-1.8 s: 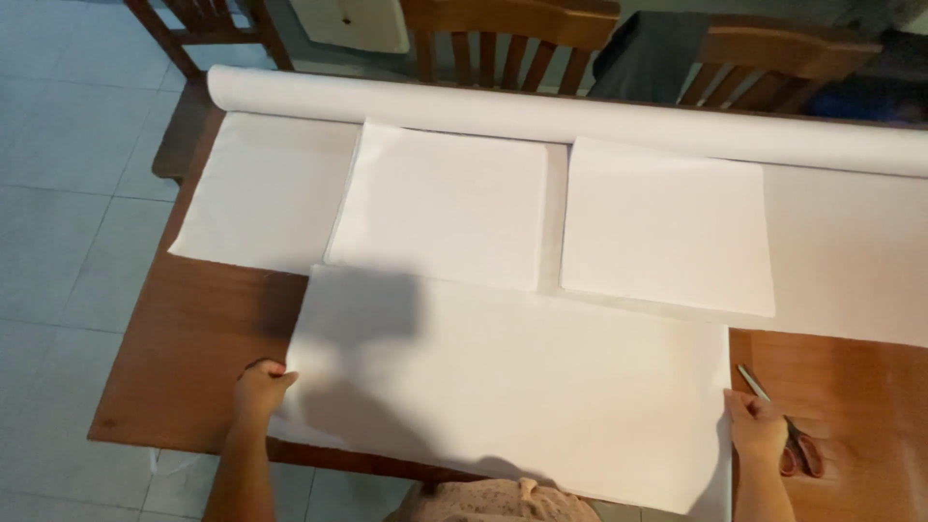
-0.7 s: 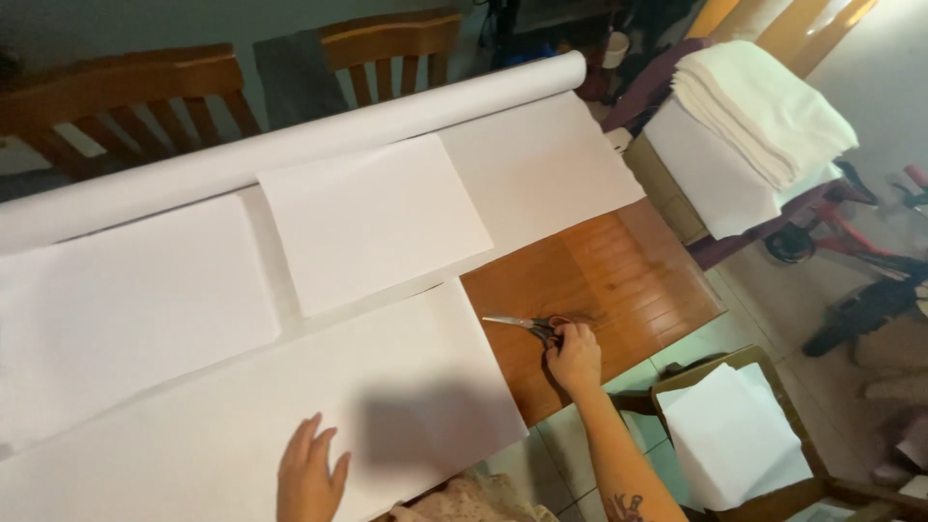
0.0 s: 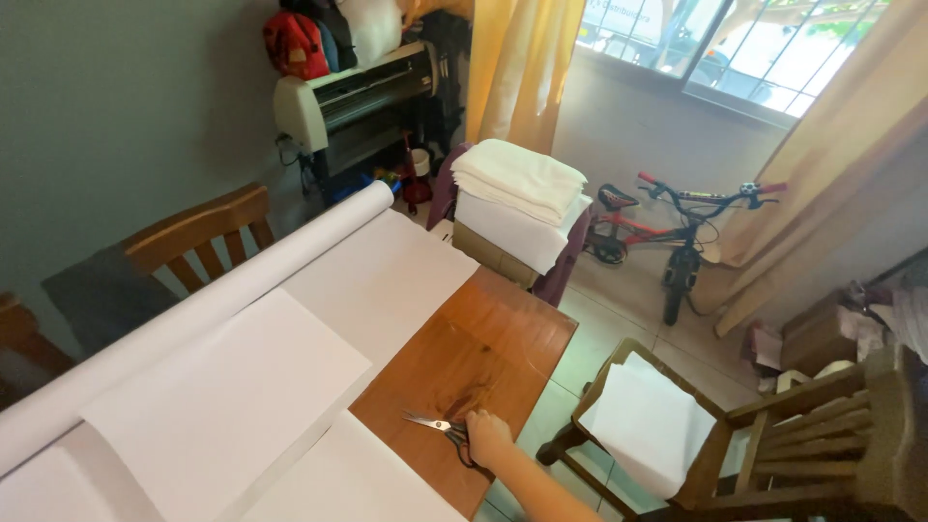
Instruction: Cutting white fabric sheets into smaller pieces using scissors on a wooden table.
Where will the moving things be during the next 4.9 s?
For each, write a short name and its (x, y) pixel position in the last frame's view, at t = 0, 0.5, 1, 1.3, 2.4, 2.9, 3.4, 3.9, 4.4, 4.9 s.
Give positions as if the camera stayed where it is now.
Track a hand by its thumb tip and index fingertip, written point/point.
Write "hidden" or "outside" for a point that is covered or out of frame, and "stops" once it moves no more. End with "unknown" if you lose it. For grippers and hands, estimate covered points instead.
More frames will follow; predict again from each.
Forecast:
scissors with black and red handles: (450, 429) (497, 465) outside outside outside outside (473, 520) (472, 519) outside outside
folded white fabric sheet: (326, 490) outside outside outside outside outside outside outside outside outside
right hand: (466, 444)/(472, 425) (502, 489)/(509, 502) outside outside outside outside outside outside outside outside

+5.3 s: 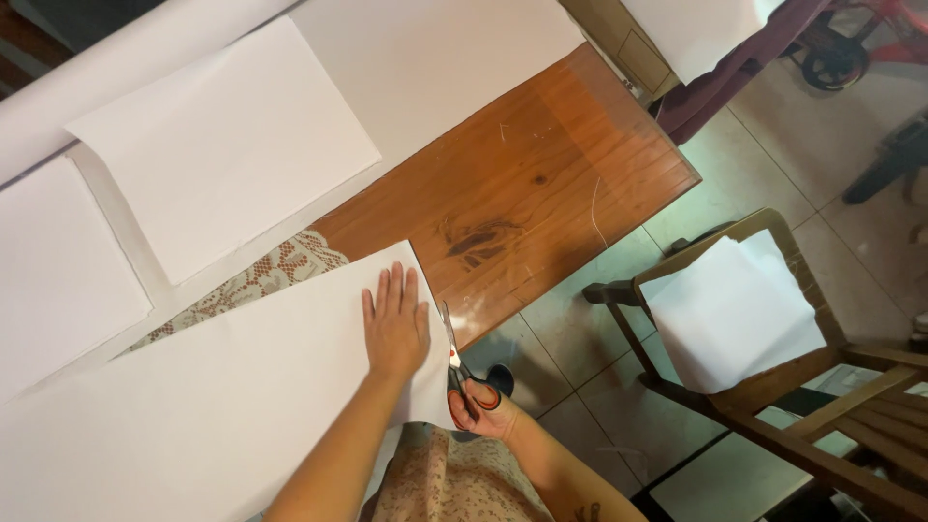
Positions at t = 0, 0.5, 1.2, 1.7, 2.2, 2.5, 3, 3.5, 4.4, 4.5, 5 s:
scissors with black and red handles: (455, 364) (454, 361) (464, 357) (466, 353) (464, 347) (468, 338) (478, 321) (548, 350) (564, 290) (571, 267) (305, 330)
folded white fabric sheet: (210, 406) (215, 403) (218, 412) (218, 416) (221, 414) (222, 417) (226, 413) (268, 361) (285, 368) (304, 355) (261, 375)
left hand: (423, 305)/(411, 271) (421, 302)/(411, 266) (439, 316)/(429, 279) (450, 331)/(441, 293) (453, 342)/(448, 302) (455, 353)/(453, 313) (456, 359)/(457, 319) (467, 265)/(454, 230) (374, 335)/(353, 304) (388, 318)/(365, 288) (305, 316)/(320, 311)
right hand: (468, 380)/(460, 414) (464, 377)/(459, 408) (470, 376)/(467, 405) (480, 361)/(459, 390) (476, 355)/(456, 382) (490, 348)/(459, 382) (483, 335)/(483, 366) (514, 367)/(520, 365) (528, 321)/(535, 315) (537, 297)/(547, 300) (326, 342)/(308, 326)

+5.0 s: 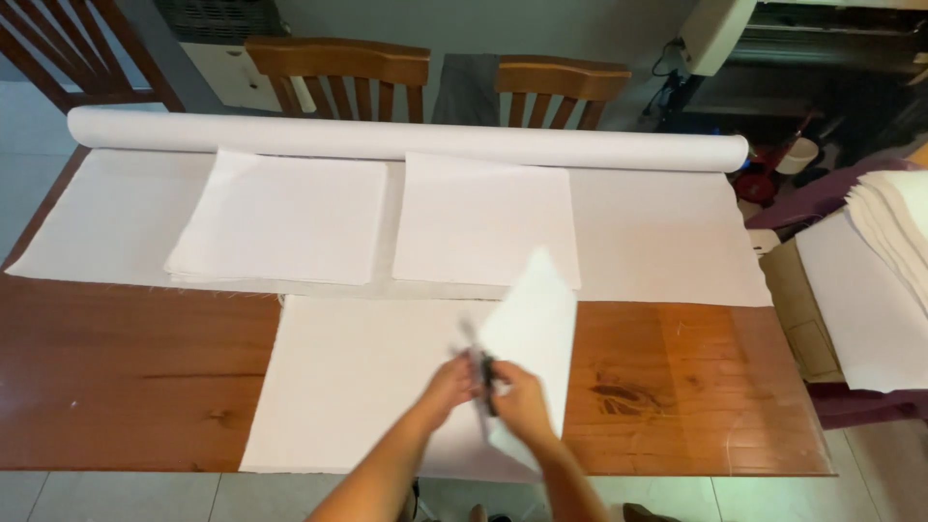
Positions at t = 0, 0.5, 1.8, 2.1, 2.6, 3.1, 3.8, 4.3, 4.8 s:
scissors with black and red handles: (481, 371) (454, 394) (517, 405) (516, 408) (520, 409) (532, 416) (538, 445) outside (516, 482)
folded white fabric sheet: (420, 380) (388, 378) (367, 382) (366, 381) (362, 384) (364, 385) (365, 384) (373, 388) (404, 384)
left hand: (471, 359)/(480, 362) (381, 358)/(368, 368) (270, 384)/(267, 383) (263, 399)/(266, 392) (254, 410)/(253, 404) (259, 407)/(254, 407) (292, 396)/(275, 370) (466, 398)/(461, 365) (491, 399)/(487, 362)
right hand: (490, 390)/(485, 369) (448, 425)/(455, 422) (498, 434)/(501, 431) (498, 436)/(501, 431) (503, 437)/(505, 434) (514, 446)/(516, 443) (524, 477)/(526, 477) outside (537, 514)/outside

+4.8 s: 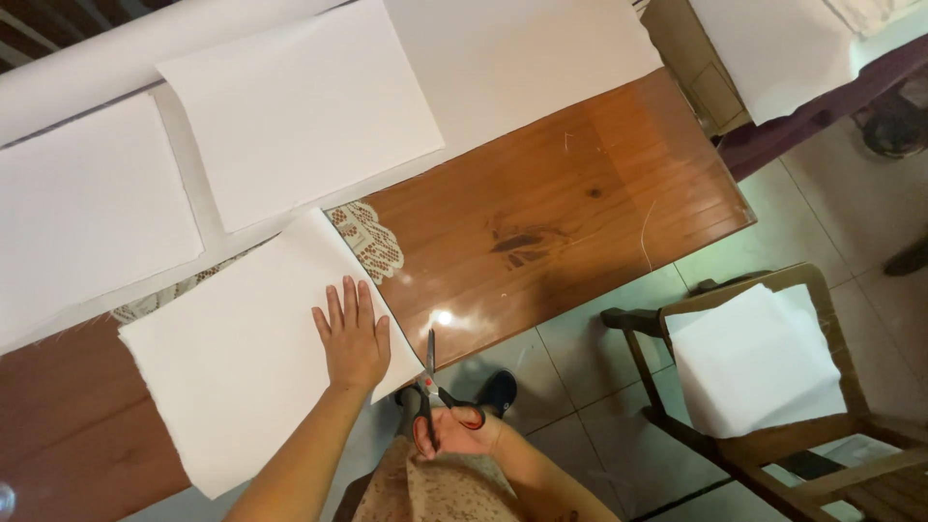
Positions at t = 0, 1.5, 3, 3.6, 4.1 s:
scissors with black and red handles: (431, 389) (437, 384) (452, 388) (449, 378) (446, 373)
folded white fabric sheet: (270, 352) (278, 344) (303, 348) stops
left hand: (383, 318)/(360, 283) (391, 318)/(375, 282) (398, 297)/(387, 262) (409, 308)/(400, 272) (415, 317)/(408, 280)
right hand: (458, 411)/(428, 445) (462, 397)/(441, 435) (459, 401)/(450, 434) (461, 389)/(454, 434) (457, 390)/(444, 417)

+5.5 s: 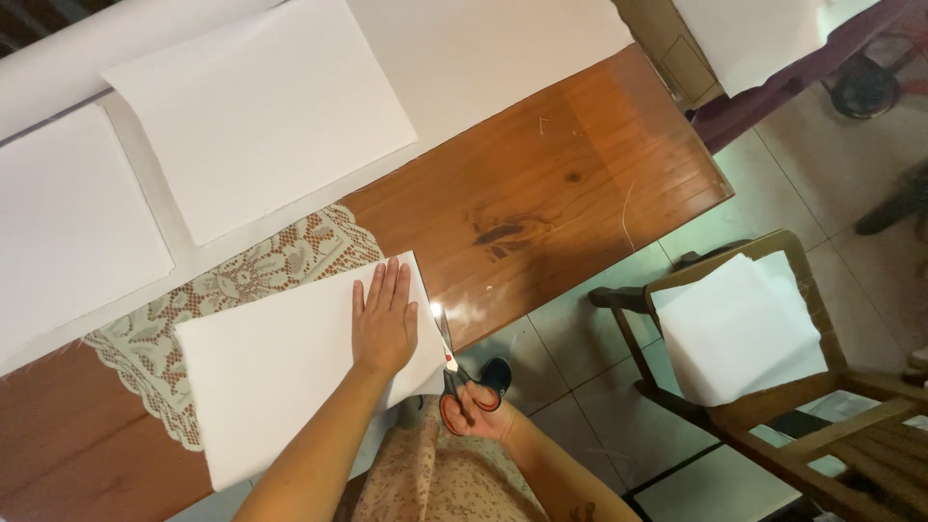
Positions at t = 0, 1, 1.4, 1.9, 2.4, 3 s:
scissors with black and red handles: (451, 364) (464, 360) (466, 358) (468, 351) (472, 342) (487, 321)
folded white fabric sheet: (307, 362) (322, 373) stops
left hand: (413, 305)/(405, 267) (437, 327)/(431, 288) (443, 334)/(438, 294) (446, 343)/(446, 304) (449, 350)/(453, 311) (450, 353)/(455, 314)
right hand: (469, 381)/(468, 420) (483, 377)/(458, 413) (481, 376)/(460, 412) (490, 370)/(466, 405) (496, 357)/(462, 391) (487, 345)/(485, 375)

